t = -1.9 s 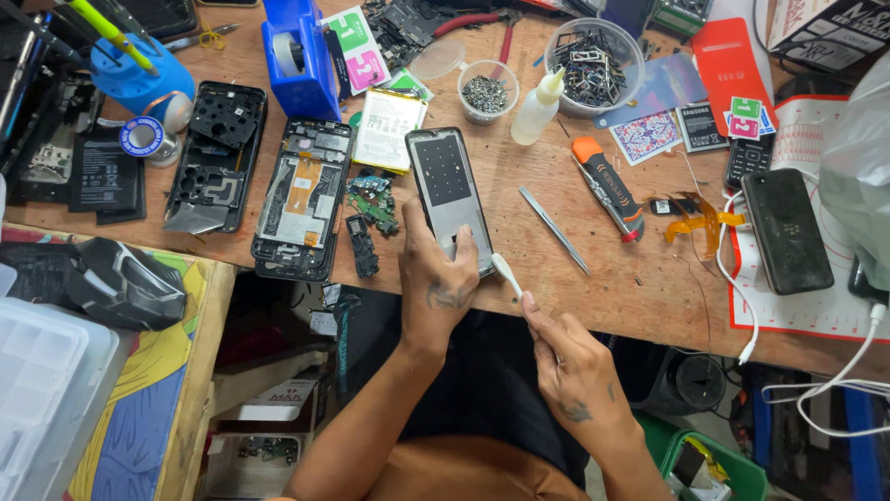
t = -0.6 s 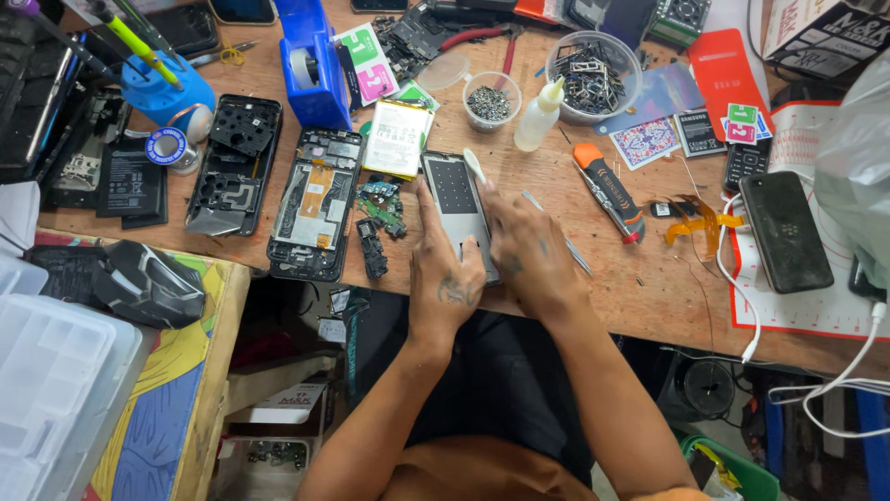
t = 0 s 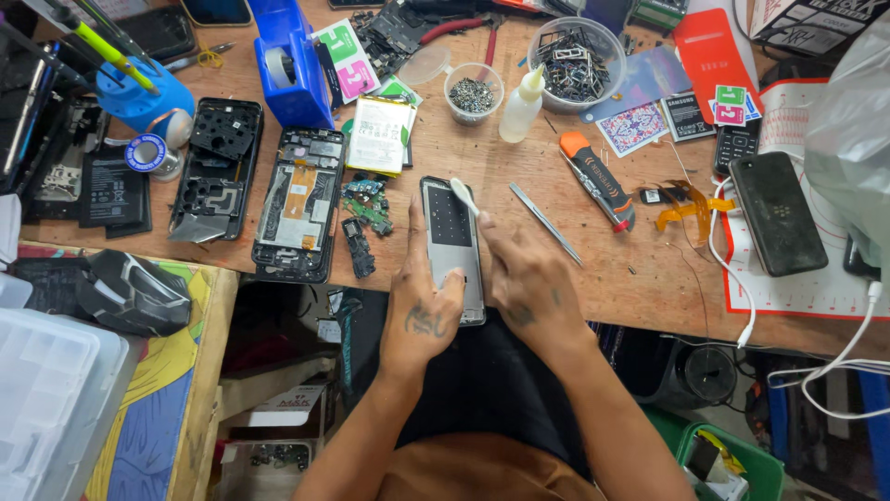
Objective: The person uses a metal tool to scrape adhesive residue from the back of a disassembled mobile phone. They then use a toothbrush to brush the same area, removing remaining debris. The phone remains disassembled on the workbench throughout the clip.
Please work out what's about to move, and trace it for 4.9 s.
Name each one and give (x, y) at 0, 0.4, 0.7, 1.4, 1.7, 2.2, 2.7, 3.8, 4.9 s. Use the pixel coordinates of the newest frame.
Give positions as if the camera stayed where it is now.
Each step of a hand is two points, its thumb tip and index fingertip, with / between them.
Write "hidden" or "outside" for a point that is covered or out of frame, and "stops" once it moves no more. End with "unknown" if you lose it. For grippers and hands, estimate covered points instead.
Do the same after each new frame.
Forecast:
silver and black phone frame: (452, 252) (456, 251) (459, 254) (453, 265) (454, 306) (426, 256) (423, 248) (426, 246) (442, 249)
white and green toothbrush: (489, 230) (506, 224) (494, 220) (516, 201) (519, 209) (529, 235) (504, 247) (507, 270) (506, 260)
left hand: (452, 271)/(406, 192) (454, 274)/(413, 192) (459, 274)/(418, 195) (454, 281)/(437, 199) (404, 278)/(452, 235) (471, 241)/(444, 195) (450, 236)/(435, 198) (447, 243)/(462, 222) (459, 272)/(453, 260)
right hand: (499, 247)/(487, 205) (505, 240)/(494, 204) (496, 237)/(484, 204) (505, 228)/(522, 200) (508, 238)/(503, 243) (515, 258)/(510, 250) (507, 274)/(501, 233) (516, 303)/(499, 259) (527, 289)/(499, 251)

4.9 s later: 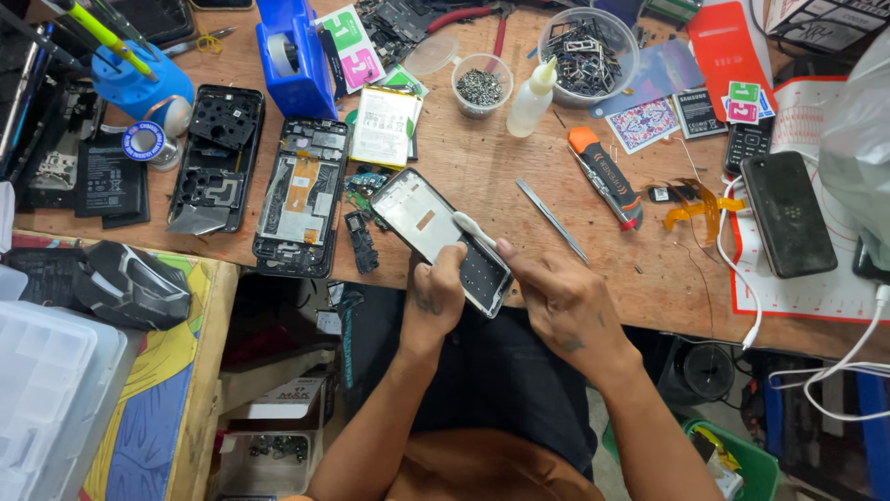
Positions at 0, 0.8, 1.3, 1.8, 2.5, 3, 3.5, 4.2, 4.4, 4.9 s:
silver and black phone frame: (444, 242) (445, 239) (467, 255) (469, 250) (471, 260) (474, 263) (461, 251) (457, 242) (430, 222) (407, 219)
white and green toothbrush: (509, 255) (542, 297) (496, 222) (542, 299) (509, 218) (499, 227) (567, 282) (468, 267) (475, 312) (536, 289)
left hand: (460, 266)/(455, 253) (453, 244)/(469, 238) (465, 260)/(478, 252) (478, 264)/(476, 266) (480, 267)/(482, 262) (484, 278)/(481, 285) (474, 266)/(493, 239) (408, 226)/(488, 194) (369, 205)/(458, 172) (338, 202)/(436, 166)
right hand: (530, 285)/(503, 245) (551, 323)/(536, 285) (505, 246)/(487, 210) (554, 327)/(539, 288) (514, 247)/(505, 208) (505, 253)/(499, 214) (581, 312)/(576, 273) (487, 305)/(473, 266) (496, 339)/(476, 303) (536, 321)/(520, 287)

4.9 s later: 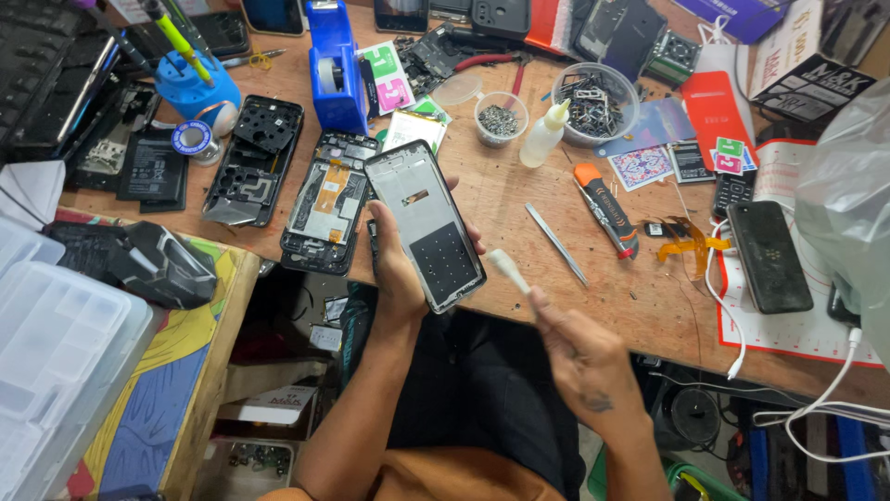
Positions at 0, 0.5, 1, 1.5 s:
silver and black phone frame: (424, 225) (421, 222) (426, 230) (462, 221)
white and green toothbrush: (537, 299) (481, 333) (551, 294) (541, 244)
left hand: (365, 204)/(452, 181) (359, 200)/(446, 177) (377, 200)/(451, 199) (439, 221)/(450, 201)
right hand: (535, 330)/(523, 296) (513, 343)/(498, 311) (540, 317)/(549, 279) (512, 276)/(506, 280)

